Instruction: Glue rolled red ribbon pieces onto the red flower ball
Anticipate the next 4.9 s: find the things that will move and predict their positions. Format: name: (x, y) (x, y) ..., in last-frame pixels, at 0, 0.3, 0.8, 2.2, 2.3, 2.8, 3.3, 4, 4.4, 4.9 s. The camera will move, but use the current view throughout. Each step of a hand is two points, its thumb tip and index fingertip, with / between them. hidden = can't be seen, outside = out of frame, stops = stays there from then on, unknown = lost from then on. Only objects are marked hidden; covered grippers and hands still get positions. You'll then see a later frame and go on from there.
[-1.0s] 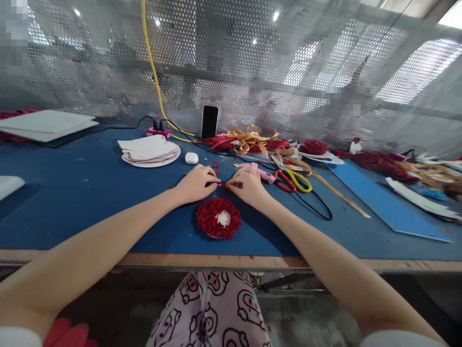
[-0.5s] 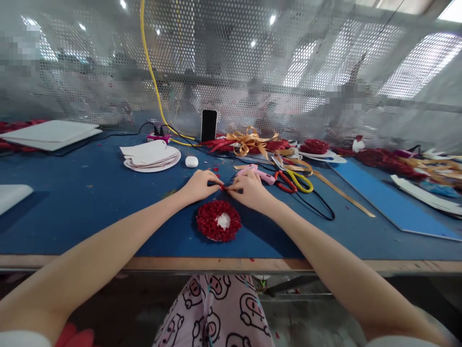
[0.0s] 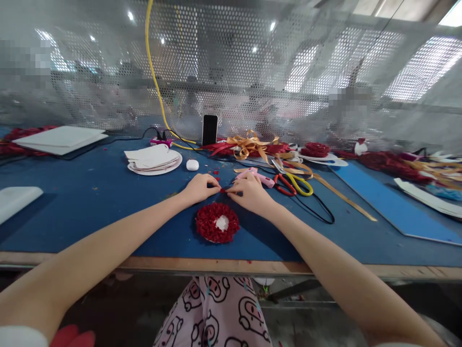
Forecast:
left hand: (220, 189)/(220, 191) (220, 185)/(222, 186) (223, 184)/(223, 181) (223, 185)/(215, 169) (223, 184)/(214, 169) (224, 185)/(215, 169) (228, 189)/(217, 168) (226, 187)/(216, 169) (223, 191)/(220, 173) (219, 197)/(225, 180)
right hand: (230, 194)/(225, 195) (234, 185)/(231, 184) (230, 185)/(227, 181) (228, 191)/(227, 190) (228, 191)/(227, 188) (229, 189)/(227, 190) (233, 185)/(234, 182) (232, 187)/(235, 185) (233, 188)/(234, 191) (230, 194)/(229, 199)

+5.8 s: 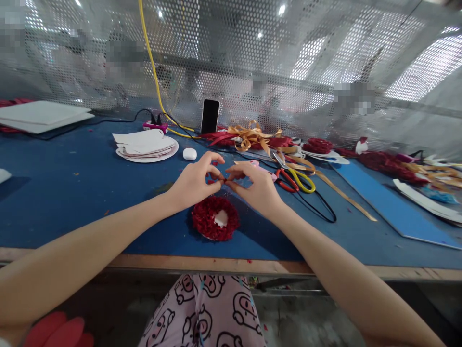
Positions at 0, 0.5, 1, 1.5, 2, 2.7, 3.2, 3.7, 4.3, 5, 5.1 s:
pink hot glue gun: (257, 166) (257, 166) (257, 166) (257, 166) (257, 166) (257, 166) (257, 166) (257, 166) (251, 168) (242, 183) (241, 185)
small red ribbon piece: (224, 181) (227, 180) (224, 184) (228, 181) (228, 179) (229, 180) (227, 179) (227, 180) (220, 181) (209, 157) (214, 165)
left hand: (220, 184)/(223, 165) (227, 182)/(221, 162) (224, 189)/(222, 168) (232, 184)/(227, 184) (231, 182)/(227, 183) (231, 182)/(227, 186) (231, 182)/(227, 184) (232, 185)/(226, 184) (226, 177)/(222, 182) (212, 156)/(208, 158) (218, 167)/(214, 168)
right hand: (228, 182)/(226, 177) (229, 180)/(229, 180) (226, 187)/(226, 188) (232, 181)/(230, 185) (233, 180)/(231, 183) (233, 179)/(224, 176) (232, 179)/(227, 182) (230, 180)/(228, 182) (251, 175)/(259, 178) (242, 180)/(241, 172) (243, 180)/(239, 173)

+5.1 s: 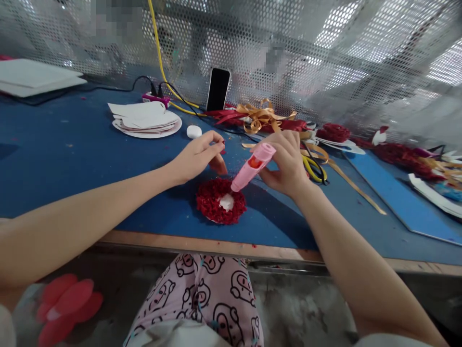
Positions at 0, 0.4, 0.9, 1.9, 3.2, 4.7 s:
pink hot glue gun: (253, 167) (250, 170) (250, 171) (246, 175) (265, 151) (265, 151)
small red ribbon piece: (223, 144) (226, 151) (226, 150) (226, 154) (235, 160) (235, 175)
left hand: (228, 145)/(223, 147) (229, 155)/(226, 157) (230, 154)/(226, 157) (229, 158)/(226, 160) (242, 163)/(235, 162) (228, 168)/(233, 166)
right hand: (254, 163)/(251, 155) (254, 162)/(248, 157) (256, 162)/(247, 156) (252, 165)/(242, 162) (243, 160)/(240, 162) (240, 172)/(236, 176)

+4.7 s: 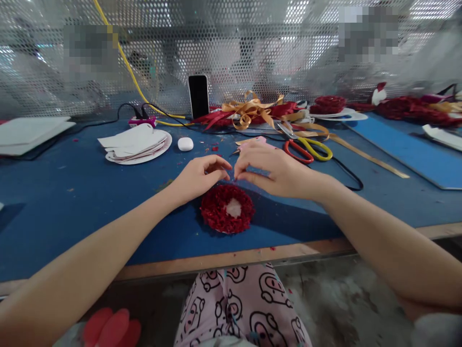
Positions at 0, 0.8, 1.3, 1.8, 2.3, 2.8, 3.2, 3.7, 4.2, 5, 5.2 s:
pink hot glue gun: (258, 143) (258, 143) (258, 143) (258, 143) (258, 143) (258, 143) (258, 143) (254, 145) (247, 139) (234, 143) (233, 145)
small red ribbon piece: (235, 179) (229, 193) (229, 194) (231, 193) (231, 196) stops
left hand: (226, 174)/(232, 170) (225, 190)/(235, 178) (227, 191)/(235, 178) (227, 191)/(235, 178) (228, 191)/(235, 179) (229, 190)/(235, 180) (225, 178)/(233, 175) (195, 162)/(207, 149) (204, 158)/(210, 157) (197, 163)/(209, 168) (198, 166)/(212, 172)
right hand: (238, 177)/(236, 182) (237, 193)/(236, 200) (235, 195)/(236, 202) (243, 189)/(234, 196) (243, 191)/(238, 202) (242, 188)/(241, 197) (244, 172)/(231, 176) (257, 153)/(267, 147) (256, 147)/(259, 141) (246, 155)/(242, 140) (245, 156)/(240, 141)

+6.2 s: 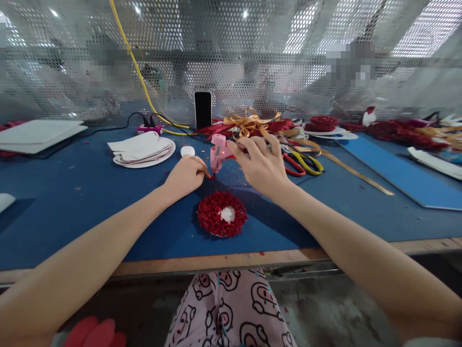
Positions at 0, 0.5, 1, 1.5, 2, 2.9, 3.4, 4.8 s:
pink hot glue gun: (219, 152) (244, 147) (248, 159) (247, 157) (248, 158) stops
small red ribbon piece: (212, 178) (212, 178) (212, 178) (212, 178) (216, 177) (218, 174) (225, 175) (234, 164)
left hand: (199, 173)/(210, 180) (208, 175)/(212, 176) (211, 176)/(212, 177) (211, 175)/(211, 179) (213, 176)/(217, 176) (216, 174)/(218, 177) (220, 174)/(223, 173) (188, 143)/(193, 151)
right hand: (242, 160)/(225, 144) (254, 157)/(255, 142) (257, 152)/(257, 145) (253, 157)/(248, 151) (251, 158)/(246, 155) (230, 175)/(227, 180) (229, 174)/(228, 179) (238, 163)/(239, 172)

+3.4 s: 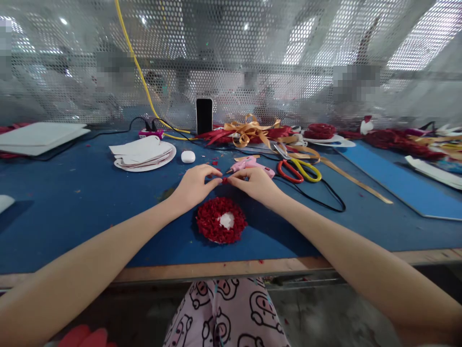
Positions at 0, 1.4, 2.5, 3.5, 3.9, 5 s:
small red ribbon piece: (224, 180) (234, 170) (226, 174) (227, 176) (229, 172) (217, 162)
left hand: (220, 180)/(222, 178) (188, 149)/(193, 156) (228, 176)/(225, 174) (228, 178)/(226, 176) (228, 176)/(228, 170) (220, 173)/(216, 165)
right hand: (229, 180)/(228, 185) (238, 169)/(239, 178) (231, 177)/(226, 173) (232, 179)/(227, 181) (236, 175)/(232, 176) (242, 165)/(239, 165)

